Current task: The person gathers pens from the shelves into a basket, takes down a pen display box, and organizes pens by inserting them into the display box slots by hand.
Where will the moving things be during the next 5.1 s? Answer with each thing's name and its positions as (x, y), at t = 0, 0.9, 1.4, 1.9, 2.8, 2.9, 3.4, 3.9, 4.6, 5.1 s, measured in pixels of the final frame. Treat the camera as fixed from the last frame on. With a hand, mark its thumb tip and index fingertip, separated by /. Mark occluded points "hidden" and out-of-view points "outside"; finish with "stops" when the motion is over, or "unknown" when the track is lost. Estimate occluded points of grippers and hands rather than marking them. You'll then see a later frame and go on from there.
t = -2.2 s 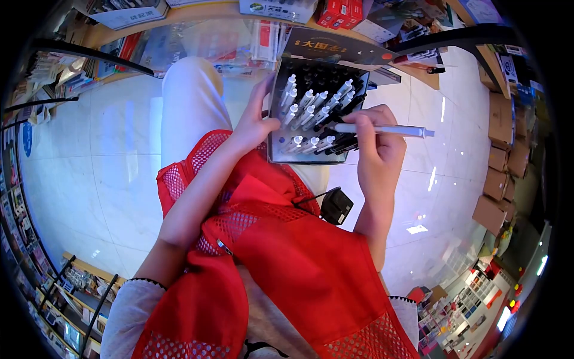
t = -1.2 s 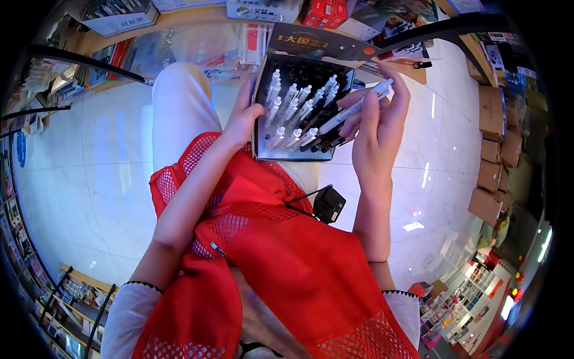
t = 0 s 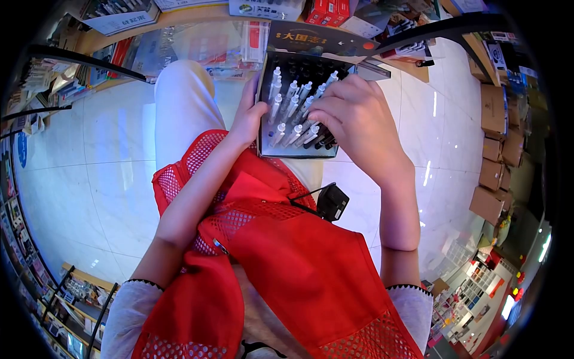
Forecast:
white pen: (310, 120) (296, 125) hidden hidden hidden hidden hidden hidden hidden hidden
white pen: hidden hidden (333, 92) (346, 98) (297, 129) (295, 128) hidden hidden hidden hidden
white pen: hidden hidden hidden hidden (340, 87) (338, 87) (337, 89) (336, 91) (366, 80) (285, 138)
left hand: (266, 107)/(266, 72) (266, 108)/(265, 74) (269, 111)/(265, 74) (269, 113)/(267, 75) (272, 113)/(270, 73) (271, 112)/(270, 73) (268, 110)/(264, 73) (270, 110)/(265, 74) (276, 112)/(271, 74) (277, 114)/(271, 75)
right hand: (316, 115)/(322, 111) (303, 120)/(315, 115) (340, 95)/(339, 87) (360, 96)/(358, 83) (317, 130)/(311, 128) (313, 132)/(306, 124) (328, 91)/(328, 84) (344, 84)/(344, 79) (391, 75)/(399, 73) (296, 130)/(305, 122)

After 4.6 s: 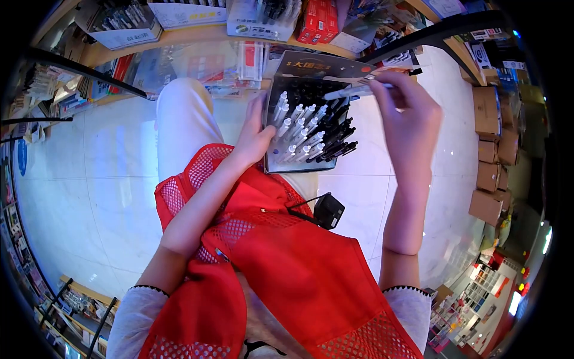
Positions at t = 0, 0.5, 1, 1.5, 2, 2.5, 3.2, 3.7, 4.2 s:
dark pen display box: (307, 116) (304, 110) (302, 111) (303, 115) (304, 117) (311, 124) (309, 118) (309, 120) (314, 138)
white pen: (350, 92) (280, 147) (278, 147) hidden hidden hidden hidden hidden hidden
white pen: hidden hidden hidden (313, 118) (315, 120) (326, 120) (412, 99) (311, 95) (372, 138)
left hand: (272, 126)/(266, 91) (273, 128)/(267, 91) (272, 127)/(265, 90) (267, 127)/(265, 92) (269, 128)/(266, 93) (273, 131)/(270, 91) (273, 128)/(266, 92) (274, 131)/(267, 93) (270, 141)/(275, 100)
right hand: (373, 84)/(379, 82) (290, 139)/(298, 133) (292, 140)/(294, 139) (315, 99)/(313, 93) (325, 114)/(325, 107) (331, 121)/(329, 118) (396, 81)/(394, 83) (323, 99)/(317, 97) (371, 139)/(367, 128)

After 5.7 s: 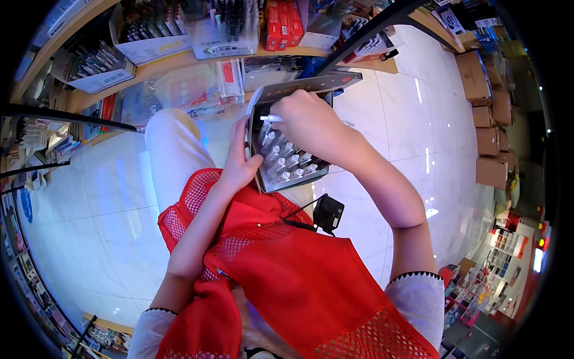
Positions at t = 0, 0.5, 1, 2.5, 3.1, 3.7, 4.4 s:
white pen: (276, 118) (366, 148) (342, 154) (297, 114) (320, 120) (362, 162) (329, 153)
black pen: hidden (336, 141) (325, 143) hidden hidden hidden hidden
black pen: hidden hidden hidden hidden (308, 111) (338, 154) (311, 138)
left hand: (257, 156)/(248, 116) (257, 163)/(249, 122) (256, 162)/(249, 118) (257, 160)/(251, 115) (263, 159)/(262, 117) (256, 164)/(247, 119) (244, 165)/(238, 122)
right hand: (282, 125)/(283, 121) (365, 150)/(361, 140) (348, 155)/(339, 143) (302, 116)/(301, 113) (327, 120)/(324, 112) (356, 159)/(353, 148) (335, 149)/(320, 134)

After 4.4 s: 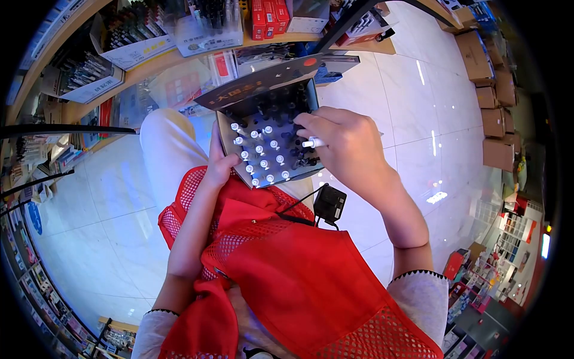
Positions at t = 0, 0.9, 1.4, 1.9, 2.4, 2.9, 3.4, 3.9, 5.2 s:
dark pen display box: (271, 131) (281, 125) (281, 126) (283, 135) (286, 143) (284, 130) (281, 140) (289, 146) (285, 142)
white pen: (317, 143) (315, 134) (309, 100) (273, 108) (263, 115) (306, 126) (431, 153) (321, 161) (302, 118)
black pen: hidden hidden hidden hidden hidden hidden (357, 126) (304, 149) hidden
left hand: (235, 160)/(227, 116) (245, 153)/(239, 109) (251, 149)/(237, 111) (253, 155)/(238, 112) (257, 155)/(248, 113) (252, 154)/(241, 112) (249, 165)/(232, 119) (256, 165)/(244, 118) (252, 162)/(237, 110)
right hand: (325, 137)/(306, 122) (320, 135)/(322, 131) (289, 114)/(303, 105) (268, 112)/(274, 108) (272, 113)/(270, 106) (293, 115)/(296, 112) (378, 123)/(393, 121) (317, 155)/(322, 152) (288, 124)/(292, 116)

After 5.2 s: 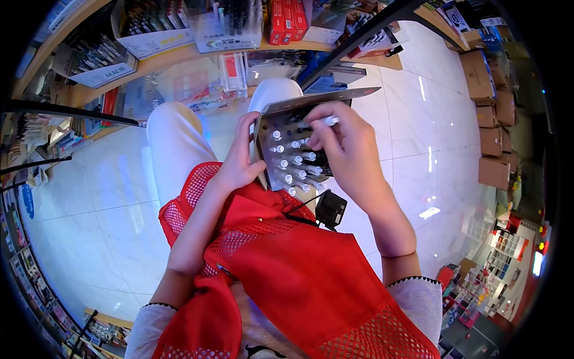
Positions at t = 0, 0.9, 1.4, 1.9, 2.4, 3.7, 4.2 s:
white pen: (323, 123) (292, 130) (291, 129) (284, 129) (291, 134) (292, 140) (290, 129)
white pen: hidden hidden hidden (300, 138) (305, 143) (302, 152) (314, 140)
right hand: (310, 127)/(314, 120) (297, 123)/(305, 125) (289, 126)/(296, 127) (309, 115)/(311, 112) (319, 148)/(320, 145) (313, 160)/(312, 152) (344, 162)/(336, 143)

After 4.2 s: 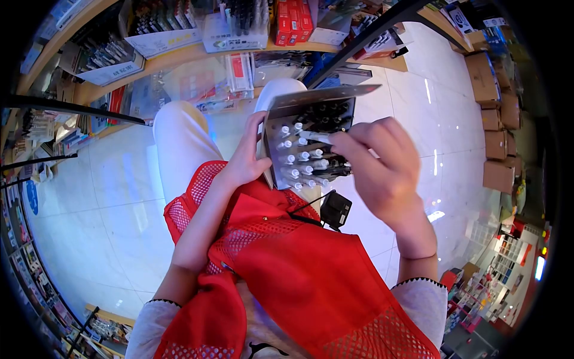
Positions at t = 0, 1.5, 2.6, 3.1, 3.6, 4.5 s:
white pen: (318, 137) (294, 121) hidden hidden hidden hidden
right hand: (348, 160)/(341, 140) (313, 140)/(301, 119) (292, 132)/(282, 123) (277, 123)/(287, 116) (276, 123)/(283, 119) (329, 128)/(330, 123)

